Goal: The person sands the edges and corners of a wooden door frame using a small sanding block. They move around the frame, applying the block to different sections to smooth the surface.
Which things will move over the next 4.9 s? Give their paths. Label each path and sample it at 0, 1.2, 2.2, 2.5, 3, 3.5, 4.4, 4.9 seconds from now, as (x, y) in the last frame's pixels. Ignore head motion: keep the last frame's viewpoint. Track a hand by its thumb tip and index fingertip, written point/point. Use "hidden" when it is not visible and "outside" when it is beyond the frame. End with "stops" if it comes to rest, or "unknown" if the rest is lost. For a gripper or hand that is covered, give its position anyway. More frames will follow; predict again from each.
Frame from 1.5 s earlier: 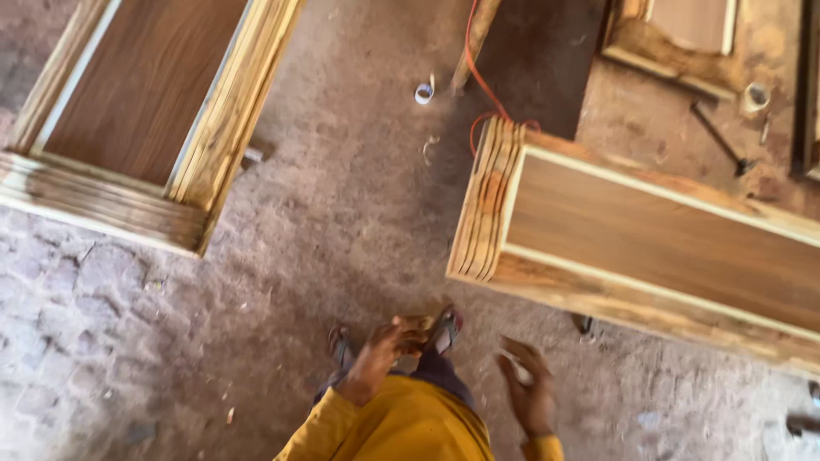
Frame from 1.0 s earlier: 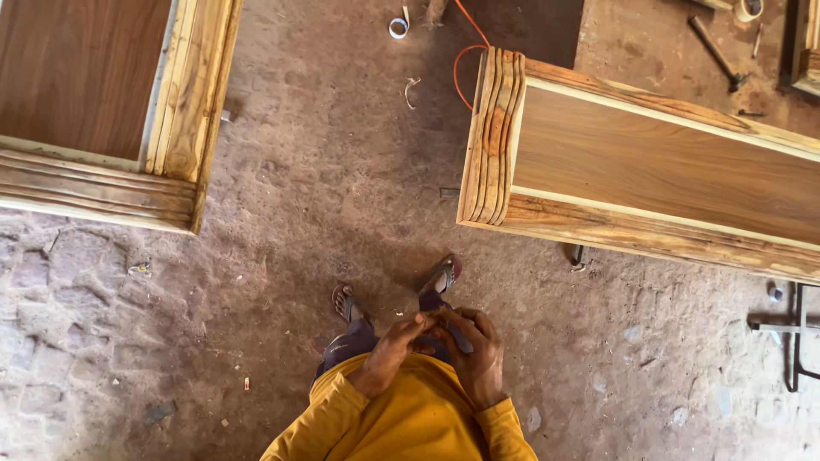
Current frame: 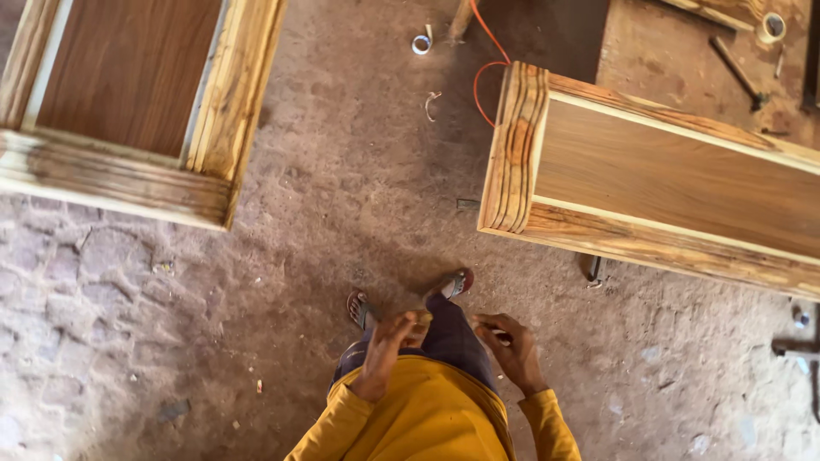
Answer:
small brown sanding block: (418, 325) (521, 235) (500, 180) (489, 190) (512, 209) (525, 200) (503, 214) (499, 213)
left hand: (409, 318)/(423, 316) (513, 235)/(508, 242) (504, 179)/(496, 188) (492, 186)/(486, 194) (516, 206)/(510, 214) (524, 196)/(518, 203) (506, 213)/(500, 219) (504, 212)/(497, 217)
right hand: (481, 330)/(478, 319) (529, 237)/(530, 227) (548, 215)/(540, 211) (536, 211)/(522, 213) (524, 213)/(508, 215) (543, 211)/(527, 204) (525, 231)/(524, 228) (543, 227)/(539, 224)

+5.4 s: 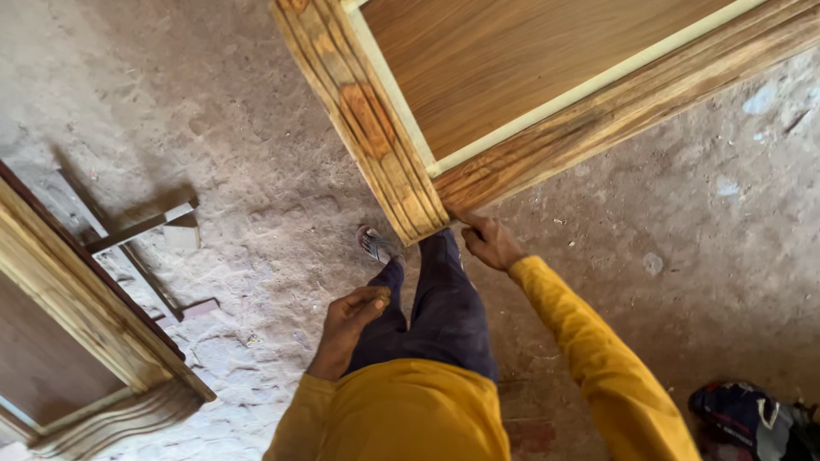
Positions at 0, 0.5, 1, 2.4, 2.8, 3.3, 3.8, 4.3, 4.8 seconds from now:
small brown sanding block: (382, 295) (408, 303) (430, 296) (342, 215) (342, 218) (346, 225) (362, 220) (400, 238) (377, 215)
left hand: (381, 303)/(385, 293) (399, 307)/(408, 298) (424, 293)/(430, 290) (342, 210)/(343, 216) (341, 213)/(342, 218) (345, 221)/(346, 226) (360, 218)/(361, 222) (383, 234)/(389, 231) (371, 215)/(374, 218)
right hand: (464, 230)/(448, 199) (418, 320)/(417, 298) (433, 306)/(437, 296) (422, 244)/(445, 224) (435, 238)/(450, 219) (422, 242)/(446, 222) (419, 239)/(443, 225) (402, 258)/(420, 245) (416, 247)/(413, 244)

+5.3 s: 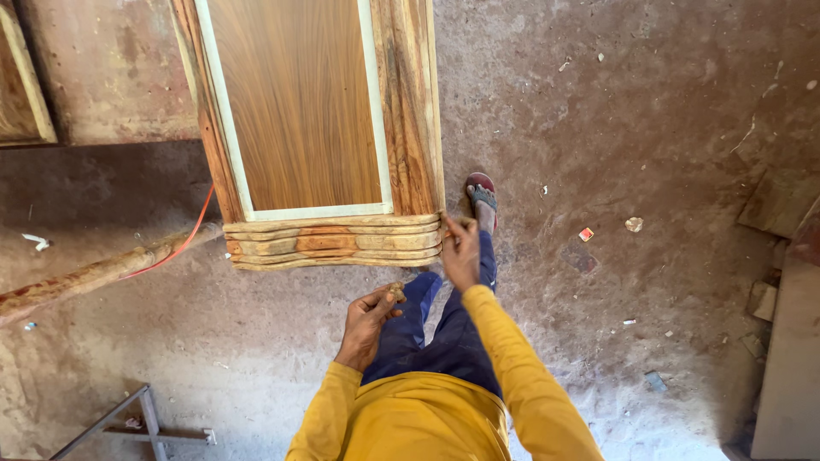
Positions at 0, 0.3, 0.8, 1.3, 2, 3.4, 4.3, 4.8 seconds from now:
small brown sanding block: (397, 291) (404, 292) (406, 294) (404, 292) (395, 295) (396, 293) (405, 297) (426, 286)
left hand: (392, 294)/(400, 294) (400, 296)/(408, 294) (403, 299)/(410, 301) (402, 298)/(409, 300) (392, 300)/(400, 302) (391, 299)/(400, 298) (395, 298)/(409, 294) (378, 288)/(419, 284)
right hand: (446, 236)/(441, 214) (455, 244)/(440, 221) (455, 257)/(443, 222) (445, 249)/(437, 211) (443, 243)/(440, 214) (457, 240)/(450, 219) (448, 241)/(444, 220) (437, 297)/(431, 276)

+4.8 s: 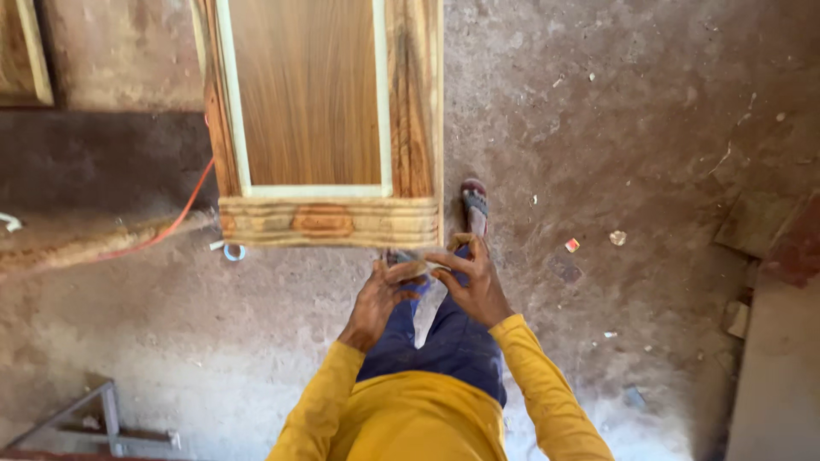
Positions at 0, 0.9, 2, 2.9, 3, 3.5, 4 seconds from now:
small brown sanding block: (423, 265) (478, 330) hidden hidden hidden hidden hidden
left hand: (375, 264)/(415, 265) (479, 348)/(407, 282) (448, 367)/(430, 350) (466, 368)/(447, 349) (466, 370)/(448, 352) stops
right hand: (433, 275)/(429, 253) (492, 328)/(477, 330) (445, 239)/(442, 206) (476, 227)/(446, 218) (474, 220)/(447, 210) (469, 230)/(444, 216) (464, 258)/(440, 234)

